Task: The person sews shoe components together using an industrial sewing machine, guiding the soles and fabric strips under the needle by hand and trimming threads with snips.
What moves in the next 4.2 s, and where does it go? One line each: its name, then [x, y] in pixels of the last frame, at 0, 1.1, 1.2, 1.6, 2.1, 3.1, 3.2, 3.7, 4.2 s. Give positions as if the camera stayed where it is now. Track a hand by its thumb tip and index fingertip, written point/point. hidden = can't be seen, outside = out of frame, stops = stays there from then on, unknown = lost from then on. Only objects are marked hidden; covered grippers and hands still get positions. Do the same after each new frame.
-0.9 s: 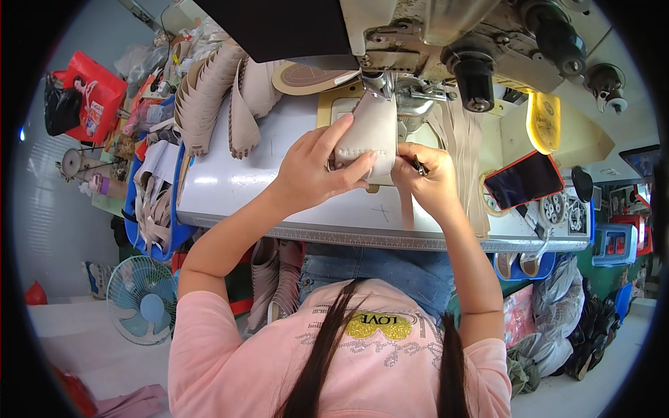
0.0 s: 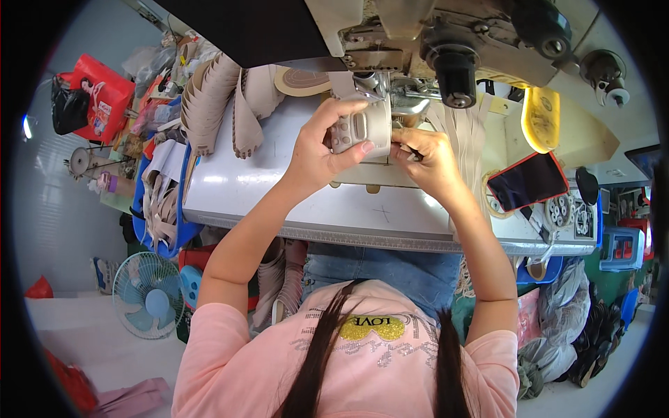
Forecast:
beige studded shoe upper: [366, 125] [362, 141] [365, 143] [370, 143] [370, 144] [373, 134] [374, 130] hidden hidden
black thread snips: [414, 154] [410, 165] [411, 170] [418, 173] [422, 159] [470, 120] [475, 126] [505, 160] [535, 205]
beige fabric strip: [395, 148] [390, 183] [395, 208] [400, 196] hidden hidden hidden hidden hidden
beige fabric strip: hidden hidden hidden hidden hidden hidden hidden [483, 102] [498, 188]
brown insole with tan rim: [305, 80] [305, 80] [305, 80] [305, 80] [305, 80] [305, 80] [305, 80] [271, 87] [312, 72]
left hand: [371, 147]/[364, 109] [362, 104]/[350, 75] [361, 118]/[347, 71] [362, 110]/[340, 61] [359, 74]/[352, 60] [349, 112]/[345, 80] [364, 142]/[350, 107] [272, 91]/[278, 88] [332, 104]/[345, 120]
right hand: [396, 151]/[388, 138] [384, 166]/[378, 155] [383, 172]/[378, 160] [393, 168]/[383, 166] [395, 155]/[389, 156] [447, 113]/[447, 112] [451, 102]/[453, 99] [477, 87]/[477, 88] [516, 185]/[509, 180]

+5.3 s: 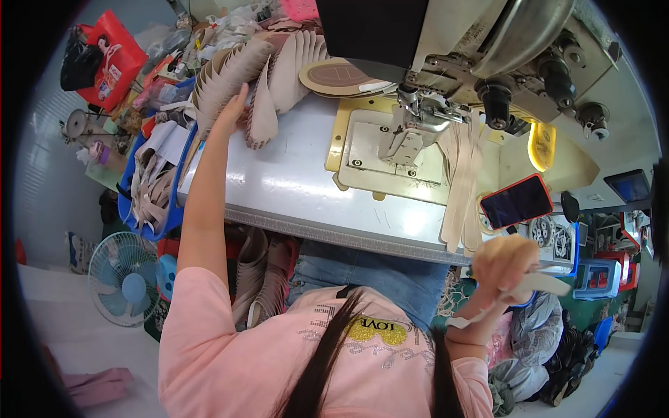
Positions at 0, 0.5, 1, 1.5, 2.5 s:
beige studded shoe upper: [262, 110] [272, 121] [368, 145] [381, 139] [404, 147]
black thread snips: hidden hidden [433, 172] [441, 157] [421, 204]
beige fabric strip: [502, 296] [408, 203] [403, 199] [402, 208] [372, 240]
left hand: [244, 86]/[242, 92] [268, 116]/[262, 100] [349, 148]/[346, 131] [361, 131]/[358, 118] [376, 214]/[389, 214]
right hand: [521, 294]/[503, 288] [422, 165]/[414, 170] [406, 162]/[401, 168] [412, 149]/[406, 154] [402, 205]/[395, 194]

